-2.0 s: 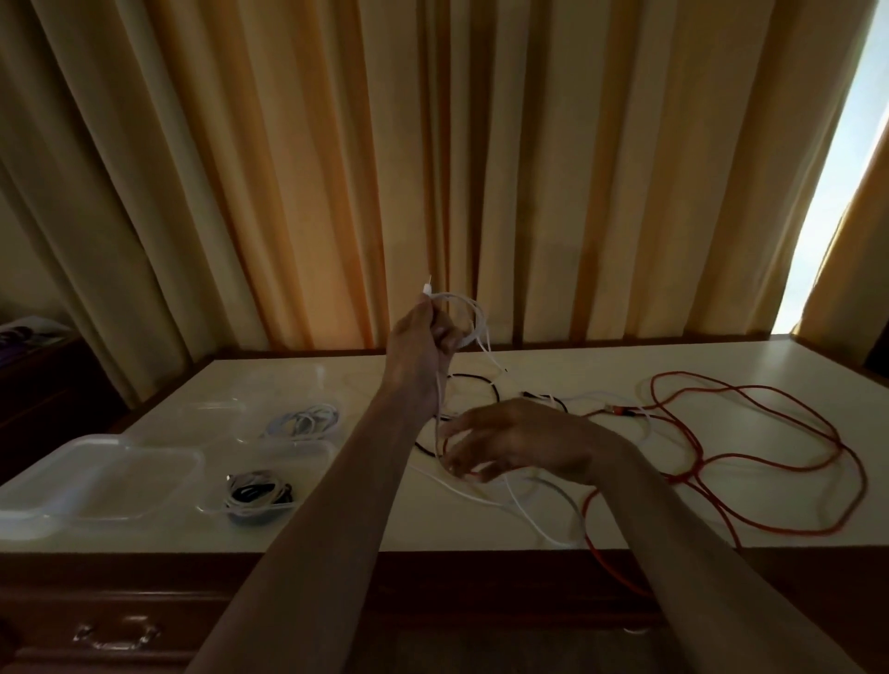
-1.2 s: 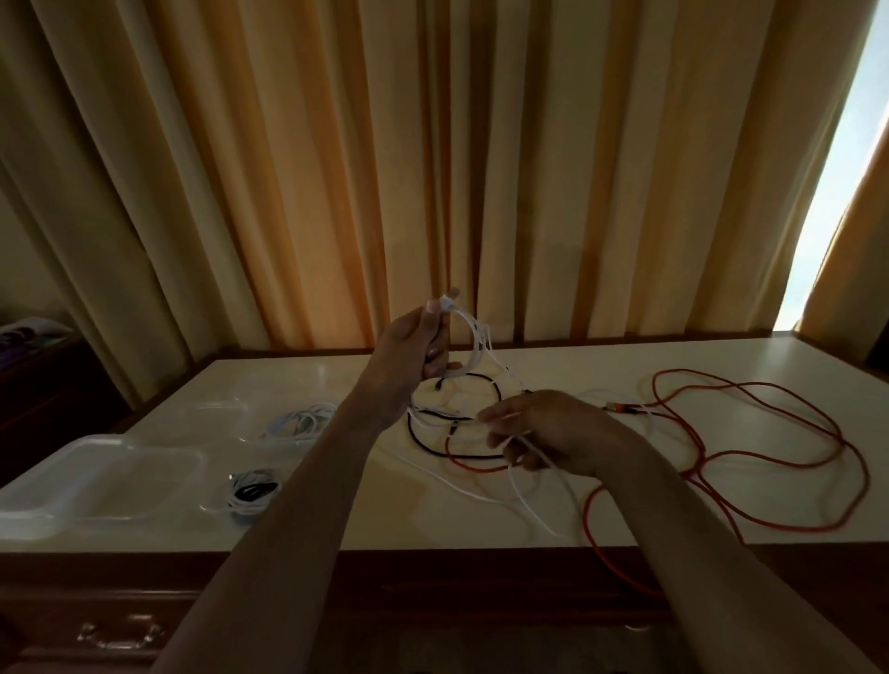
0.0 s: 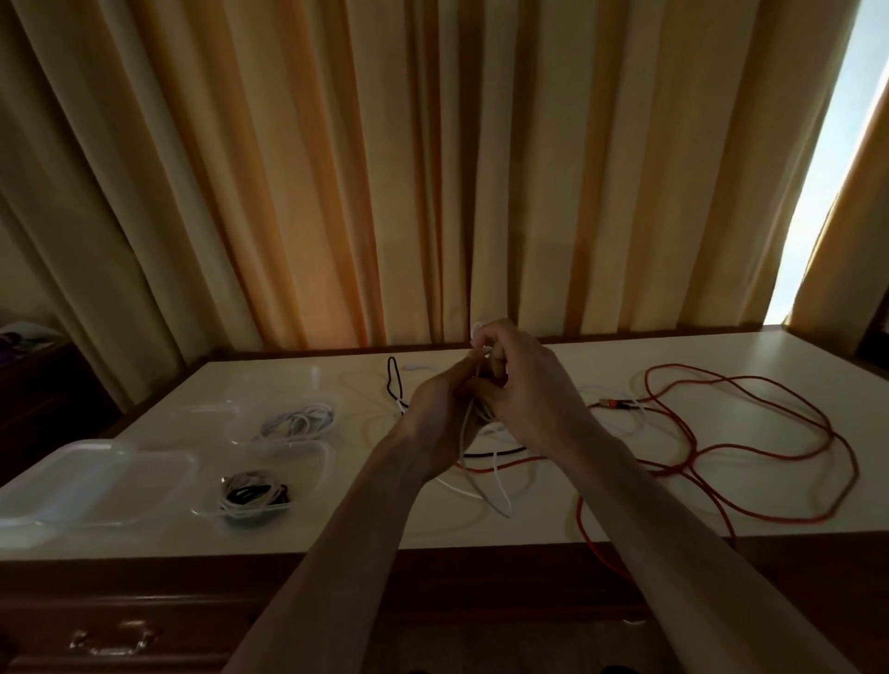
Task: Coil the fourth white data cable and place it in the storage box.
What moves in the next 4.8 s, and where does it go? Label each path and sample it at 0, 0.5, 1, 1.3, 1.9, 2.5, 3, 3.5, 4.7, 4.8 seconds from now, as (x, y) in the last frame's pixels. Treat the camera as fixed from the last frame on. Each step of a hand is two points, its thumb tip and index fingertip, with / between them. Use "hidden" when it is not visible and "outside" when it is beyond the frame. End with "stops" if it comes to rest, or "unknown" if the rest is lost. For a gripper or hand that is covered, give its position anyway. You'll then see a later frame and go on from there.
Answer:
white data cable: (479, 396) (470, 375) (497, 372) (512, 360) (500, 350) (435, 337) (492, 357) (515, 347) (467, 296) (471, 295)
left hand: (476, 354)/(512, 366) (451, 334)/(454, 362) (479, 338)/(513, 346) (494, 345)/(521, 365) (463, 329)/(497, 355) (402, 303)/(430, 326) (467, 314)/(486, 347) (511, 324)/(499, 298) (435, 283)/(450, 301) (432, 280)/(447, 300)
right hand: (466, 379)/(473, 340) (495, 356)/(475, 340) (517, 323)/(498, 330) (536, 323)/(518, 328) (524, 310)/(495, 330) (506, 362)/(498, 357) (507, 326)/(491, 313) (539, 323)/(506, 303) (494, 366)/(463, 413) (491, 352)/(466, 376)

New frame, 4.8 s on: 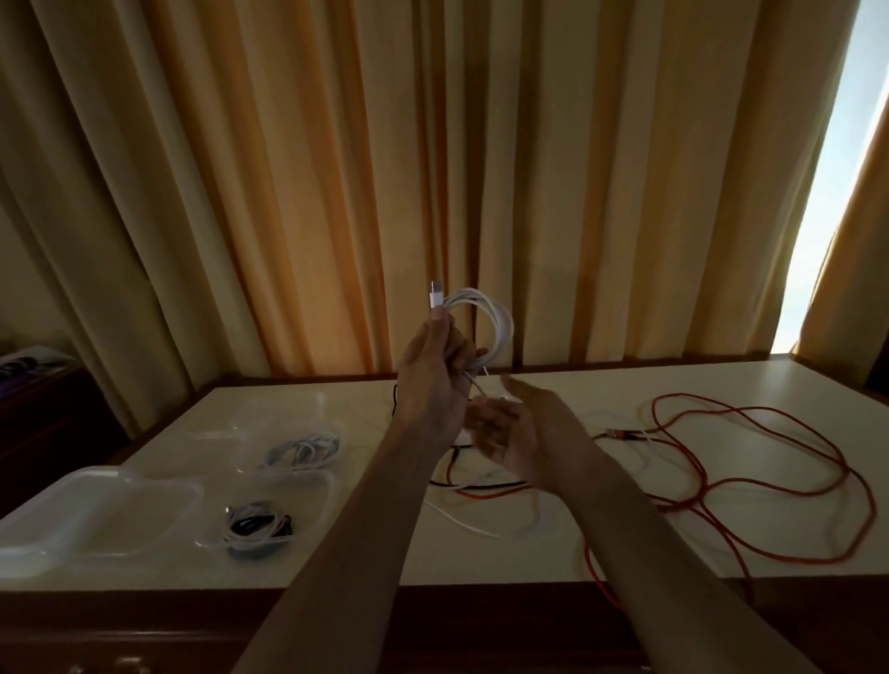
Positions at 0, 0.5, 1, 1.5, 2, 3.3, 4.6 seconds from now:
white data cable: (476, 328) (476, 355) (464, 364) (475, 366) (498, 377) (491, 408) (516, 420)
left hand: (439, 313)/(453, 333) (447, 332)/(466, 344) (429, 343)/(446, 355) (444, 344)/(460, 363) (466, 351)/(489, 367) (471, 376)/(485, 392) (501, 394)/(505, 415)
right hand: (497, 383)/(471, 407) (503, 332)/(482, 343) (544, 330)/(527, 342) (544, 357)/(536, 372) (515, 391)/(513, 398) (541, 368)/(537, 374) (504, 417)/(512, 374)

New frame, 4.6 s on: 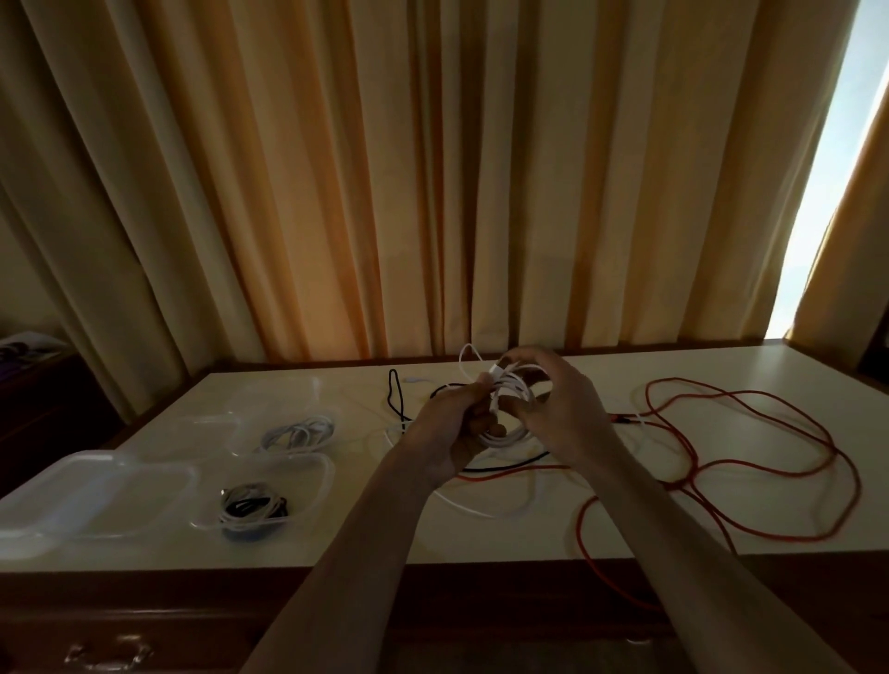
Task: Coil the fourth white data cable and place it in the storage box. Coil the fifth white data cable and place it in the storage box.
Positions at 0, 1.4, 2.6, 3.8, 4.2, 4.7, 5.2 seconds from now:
white data cable: (510, 403) (506, 430) (461, 443) (137, 490) (169, 511) (133, 516) (133, 516)
left hand: (495, 377)/(498, 397) (491, 422)/(462, 376) (440, 391)/(460, 402) (107, 471)/(106, 460) (150, 456)/(170, 443) (418, 416)/(428, 403) (485, 381)/(472, 374)
right hand: (498, 400)/(506, 357) (506, 387)/(503, 379) (482, 425)/(459, 431) (143, 469)/(145, 473) (163, 443)/(161, 445) (459, 402)/(444, 398) (536, 401)/(526, 395)

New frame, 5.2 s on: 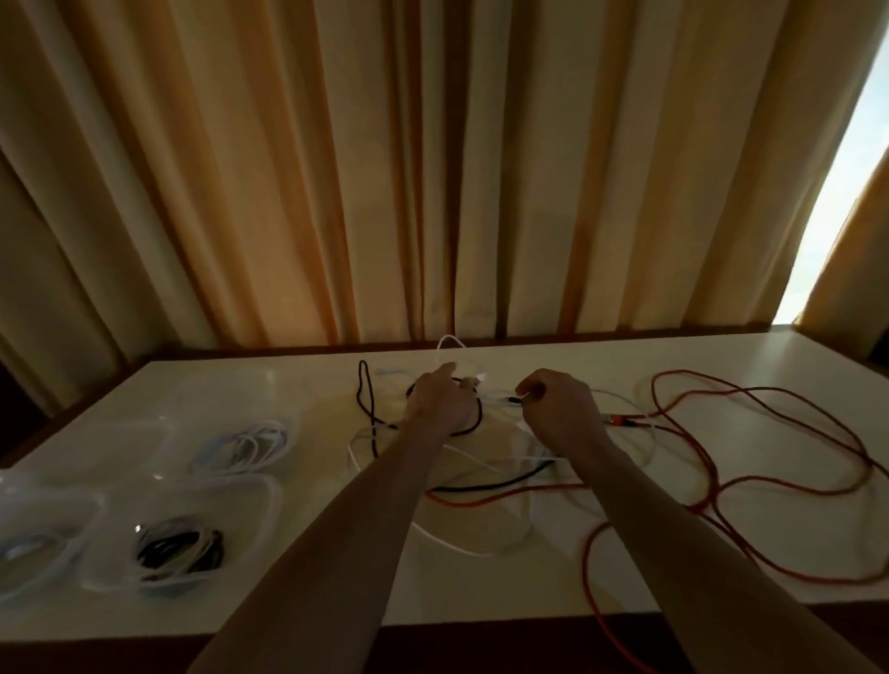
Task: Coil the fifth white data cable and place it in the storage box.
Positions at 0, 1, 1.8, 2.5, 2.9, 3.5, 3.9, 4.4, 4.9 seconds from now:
white data cable: (497, 391) (508, 244) (605, 236) (666, 216) (666, 241) (585, 324) (559, 311) (547, 304) (502, 341)
black data cable: (444, 438) (457, 432) (447, 416) (419, 431) (417, 433) (431, 438) (420, 439) stops
left hand: (469, 377)/(454, 367) (455, 254)/(461, 221) (554, 362)/(495, 319) (472, 399)/(500, 370) (466, 390)/(465, 355) (516, 412)/(520, 407) (515, 365)/(541, 374) (501, 326)/(528, 349) (475, 324)/(493, 351)
right hand: (529, 403)/(518, 395) (550, 274)/(548, 270) (575, 221)/(553, 225) (637, 217)/(625, 213) (631, 238)/(615, 240) (594, 292)/(577, 305) (559, 309)/(552, 309) (516, 354)/(503, 342) (508, 335)/(512, 304)

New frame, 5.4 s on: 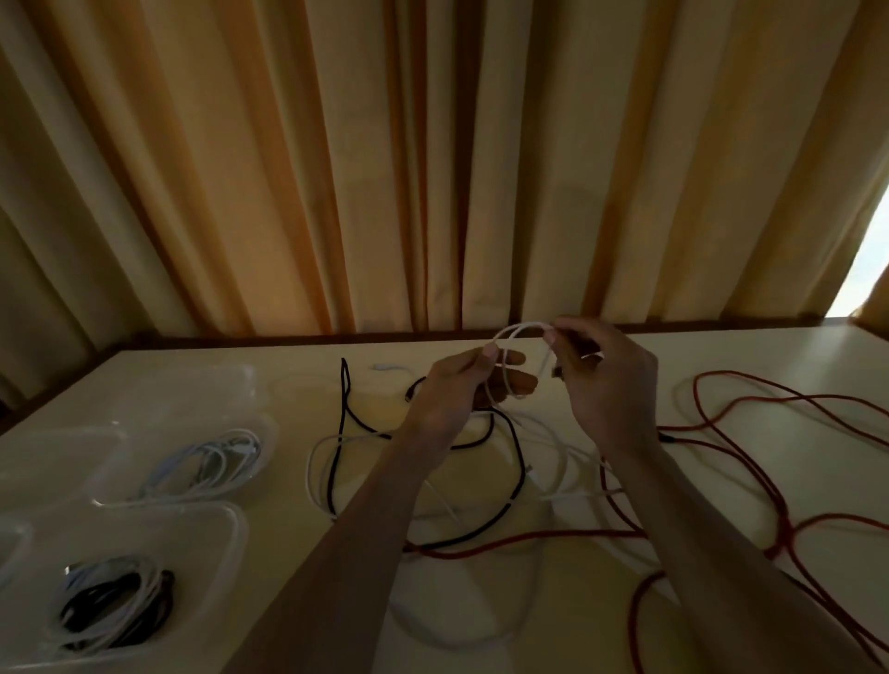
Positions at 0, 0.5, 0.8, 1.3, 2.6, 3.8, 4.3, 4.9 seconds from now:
white data cable: (521, 357) (499, 372) (516, 358) (507, 360) (491, 374) (475, 388) (558, 308) (532, 333)
left hand: (489, 344)/(519, 365) (467, 345)/(497, 369) (496, 357)/(508, 385) (467, 356)/(497, 362) (459, 355)/(491, 365) (463, 341)/(483, 347) (558, 414)/(552, 406) (481, 361)/(489, 316)
right hand: (554, 333)/(558, 321) (545, 349)/(535, 341) (561, 341)/(549, 329) (569, 350)/(550, 327) (522, 374)/(522, 366) (486, 410)/(476, 399) (574, 332)/(561, 330) (567, 347)/(547, 333)

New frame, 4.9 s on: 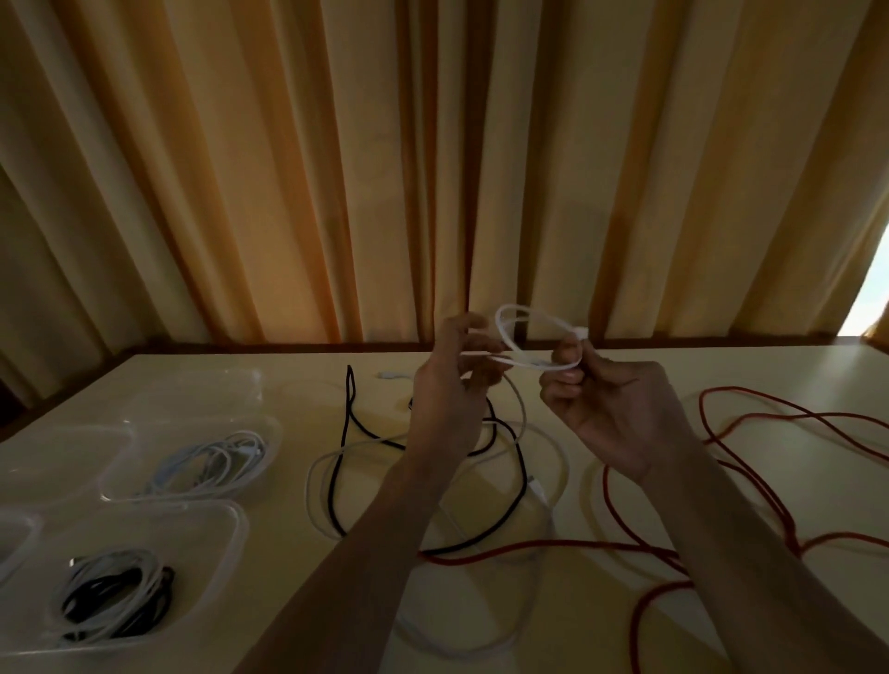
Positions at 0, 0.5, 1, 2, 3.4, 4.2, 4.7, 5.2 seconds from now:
white data cable: (535, 341) (528, 364) (510, 370) (519, 352) (477, 381) (565, 339) (541, 381) (529, 382)
left hand: (484, 368)/(492, 323) (492, 370)/(505, 365) (474, 349)/(499, 376) (512, 377)/(508, 373) (487, 347)/(484, 345) (487, 380)/(494, 380) (507, 363)/(532, 333) (495, 337)/(510, 363)
right hand: (570, 356)/(550, 341) (562, 366)/(543, 344) (544, 361)/(537, 365) (555, 355)/(550, 361) (507, 389)/(506, 364) (602, 345)/(602, 321) (556, 411)/(528, 399) (538, 400)/(518, 393)

